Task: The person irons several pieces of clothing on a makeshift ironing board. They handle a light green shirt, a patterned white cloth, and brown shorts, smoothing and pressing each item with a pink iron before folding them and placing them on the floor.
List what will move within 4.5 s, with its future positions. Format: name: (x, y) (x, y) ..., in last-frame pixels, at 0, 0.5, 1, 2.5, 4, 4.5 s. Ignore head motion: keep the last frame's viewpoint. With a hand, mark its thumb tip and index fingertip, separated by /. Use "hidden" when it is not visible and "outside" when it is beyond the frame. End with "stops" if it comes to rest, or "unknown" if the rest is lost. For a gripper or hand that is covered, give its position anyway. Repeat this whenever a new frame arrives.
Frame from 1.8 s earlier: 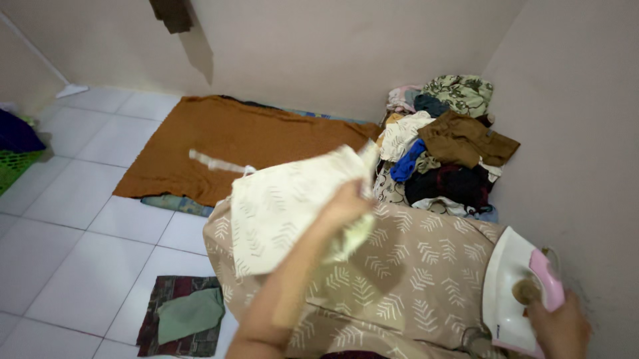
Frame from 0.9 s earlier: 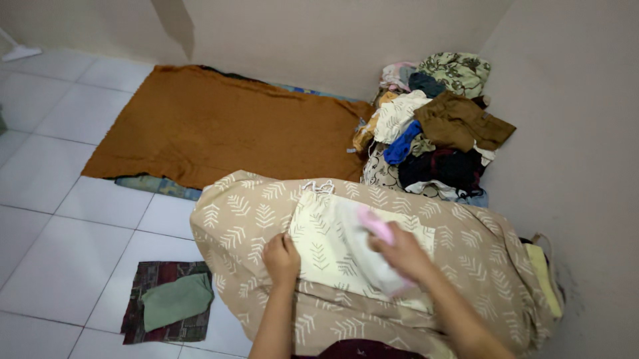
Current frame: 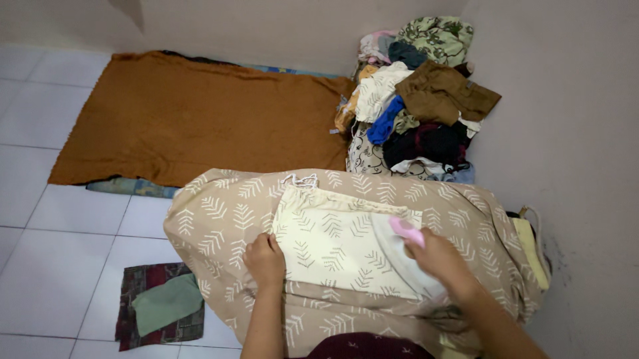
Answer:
cream leaf-patterned drawstring shorts: (344, 244) (344, 244) (352, 239) (195, 257) (169, 279) (169, 279)
pink and white iron: (409, 255) (504, 250) (464, 239) stops
left hand: (274, 235)/(271, 238) (274, 236)/(269, 237) (282, 240)/(269, 240) (90, 283)/(113, 247) outside (287, 237)/(280, 221)
right hand: (404, 246)/(414, 241) (470, 251)/(478, 248) (434, 264)/(444, 245) (383, 221)/(378, 204) (391, 225)/(389, 218) (351, 254)/(355, 228)

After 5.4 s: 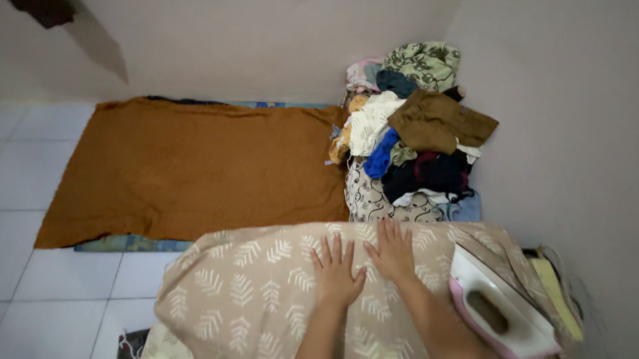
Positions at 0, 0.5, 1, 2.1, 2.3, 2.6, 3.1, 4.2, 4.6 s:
brown shorts: (439, 122) (439, 122) (439, 122) (380, 236) (376, 259) (370, 217) (369, 293) (360, 278) (343, 291)
left hand: (365, 268)/(350, 239) (359, 220)/(345, 201) (353, 225)/(338, 197) (365, 246)/(336, 211) (358, 224)/(364, 206) (341, 214)/(347, 197) (279, 310)/(290, 299) (292, 298)/(286, 287) (332, 328)/(324, 311)
right hand: (366, 243)/(382, 219) (387, 180)/(399, 175) (408, 153)/(419, 151) (432, 211)/(434, 202) (425, 236)/(418, 198) (461, 227)/(455, 204) outside/(390, 351) (466, 322)/(481, 311) (408, 333)/(408, 318)

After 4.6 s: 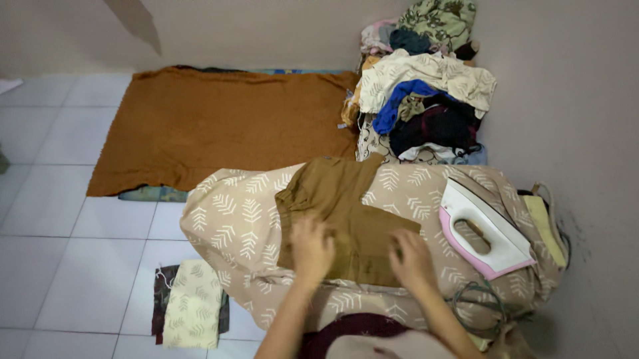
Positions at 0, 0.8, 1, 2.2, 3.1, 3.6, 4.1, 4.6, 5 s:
pink and white iron: (482, 231) (482, 231) (482, 231) (431, 215) (345, 257) (335, 245) (332, 240) (361, 253) (379, 237)
left hand: (327, 240)/(321, 226) (352, 233)/(339, 205) (353, 233)/(339, 205) (300, 222)/(290, 222) (291, 222)/(290, 230) stops
right hand: (395, 249)/(396, 235) (354, 233)/(350, 212) (357, 233)/(352, 212) (464, 211)/(477, 202) (379, 243)/(375, 235) (363, 235)/(364, 223) (359, 224)/(360, 214) (391, 239)/(397, 233) (401, 226)/(410, 217)

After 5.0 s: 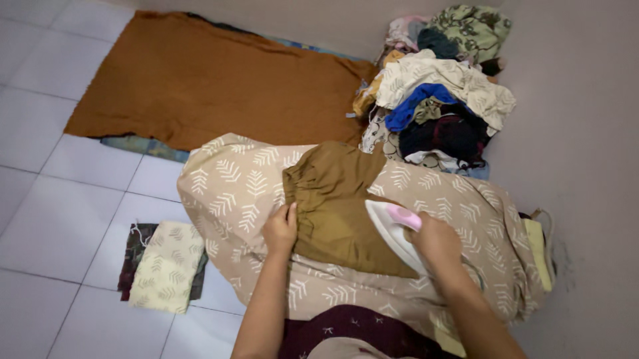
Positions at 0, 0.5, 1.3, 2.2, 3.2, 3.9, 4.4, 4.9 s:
pink and white iron: (400, 234) (496, 236) (526, 254) (361, 256) (373, 221) (452, 228) (476, 241) (483, 252)
brown shorts: (337, 207) (337, 207) (347, 211) (344, 212) (344, 212) (344, 212) (344, 212) (351, 207)
left hand: (294, 203)/(290, 210) (394, 273)/(398, 250) (397, 261)/(400, 255) (299, 217)/(285, 211) (295, 217)/(286, 217) (293, 216)/(285, 218) (305, 219)/(285, 208) (390, 281)/(393, 264)
right hand: (408, 228)/(419, 220) (503, 239)/(518, 241) (533, 259)/(553, 265) (379, 243)/(387, 233) (383, 218)/(388, 210) (453, 230)/(460, 226) (443, 253)/(450, 237) (438, 274)/(440, 265)

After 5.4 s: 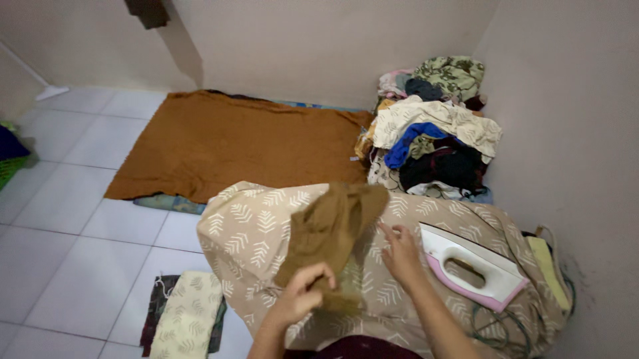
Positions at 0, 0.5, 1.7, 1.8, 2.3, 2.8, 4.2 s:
brown shorts: (327, 239) (309, 211) (349, 233) (345, 232) (345, 228) (358, 213) (347, 229)
left hand: (320, 292)/(330, 284) (252, 179)/(249, 169) (353, 257)/(336, 235) (366, 270)/(353, 244) (348, 222)/(343, 212) (293, 202)/(294, 199) (348, 263)/(340, 249)
right hand: (383, 253)/(381, 223) (414, 180)/(413, 170) (395, 290)/(404, 270) (395, 293)/(404, 270) (421, 234)/(419, 230) (433, 234)/(432, 228) (443, 264)/(459, 261)

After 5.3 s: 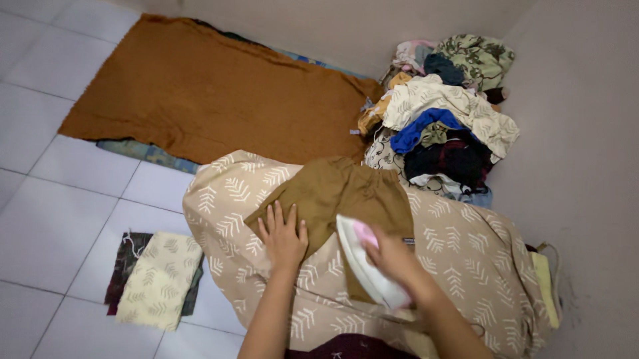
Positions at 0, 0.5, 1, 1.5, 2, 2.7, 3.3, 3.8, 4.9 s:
pink and white iron: (371, 261) (374, 240) (371, 258) (384, 260) (460, 258) (475, 258) (470, 263) stops
brown shorts: (339, 207) (339, 207) (339, 207) (339, 207) (339, 207) (339, 207) (345, 221) (337, 222) (374, 188)
left hand: (302, 222)/(292, 204) (297, 221)/(291, 206) (297, 224)/(291, 209) (295, 224)/(290, 211) (295, 221)/(286, 209) (294, 211)/(284, 203) (332, 172)/(318, 168) (349, 205)/(352, 195) (416, 239)/(408, 185)
right hand: (364, 242)/(369, 226) (369, 215)/(380, 208) (370, 235)/(380, 227) (380, 241)/(389, 229) (485, 241)/(495, 232) (446, 260)/(443, 236) (413, 250)/(419, 243) (377, 213)/(391, 188) (411, 205)/(430, 182)

